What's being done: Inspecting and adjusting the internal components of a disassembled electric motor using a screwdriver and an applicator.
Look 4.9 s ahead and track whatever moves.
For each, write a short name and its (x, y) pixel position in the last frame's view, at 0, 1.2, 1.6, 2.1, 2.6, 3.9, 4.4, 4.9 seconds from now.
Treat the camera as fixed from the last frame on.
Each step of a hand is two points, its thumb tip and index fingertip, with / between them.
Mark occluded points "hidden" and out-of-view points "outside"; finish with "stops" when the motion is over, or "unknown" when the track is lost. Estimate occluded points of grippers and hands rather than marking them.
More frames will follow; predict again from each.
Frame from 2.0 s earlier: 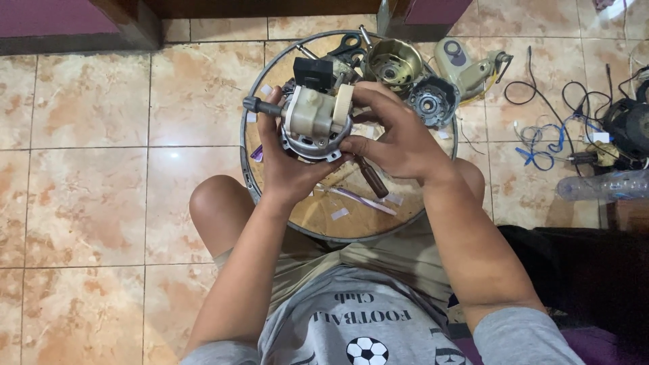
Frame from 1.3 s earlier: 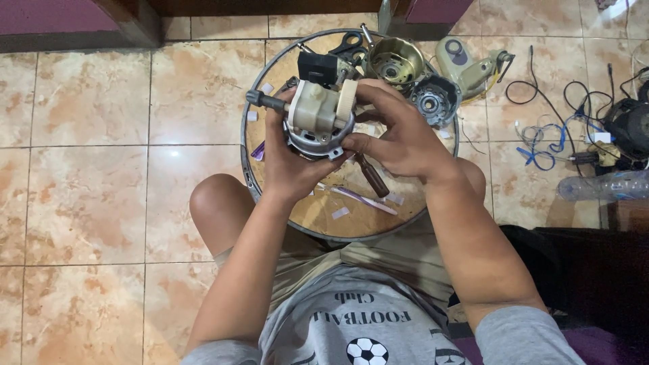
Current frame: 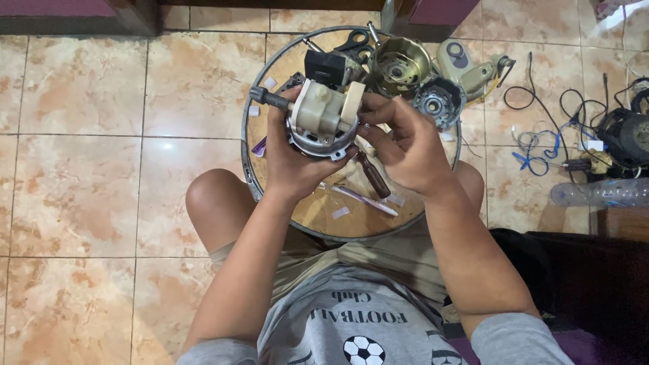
motor assembly with cream plastic gearbox: (321, 115) (325, 112) (324, 110) (323, 108) (322, 105) (305, 107) stops
left hand: (362, 150)/(303, 93) (355, 149)/(304, 90) (354, 145)/(302, 88) (358, 148)/(299, 86) (350, 153)/(295, 84) (346, 153)/(278, 95) (331, 140)/(267, 87) (337, 136)/(270, 92)
right hand: (358, 132)/(365, 125) (338, 149)/(348, 146) (340, 149)/(340, 148) (343, 149)/(338, 146) (360, 144)/(354, 143) (411, 140)/(410, 137) (352, 160)/(352, 143) (338, 162)/(347, 144)

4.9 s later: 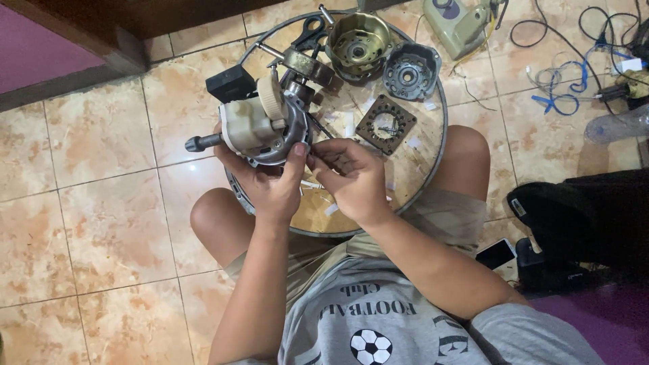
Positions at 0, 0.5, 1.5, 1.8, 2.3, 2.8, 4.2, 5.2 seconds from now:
right hand: (312, 170)/(316, 150) (313, 162)/(315, 147) (303, 153)/(308, 140) (301, 156)/(308, 141) (305, 151)/(309, 141) (308, 147)/(312, 139) (305, 153)/(312, 143) (304, 156)/(313, 146)

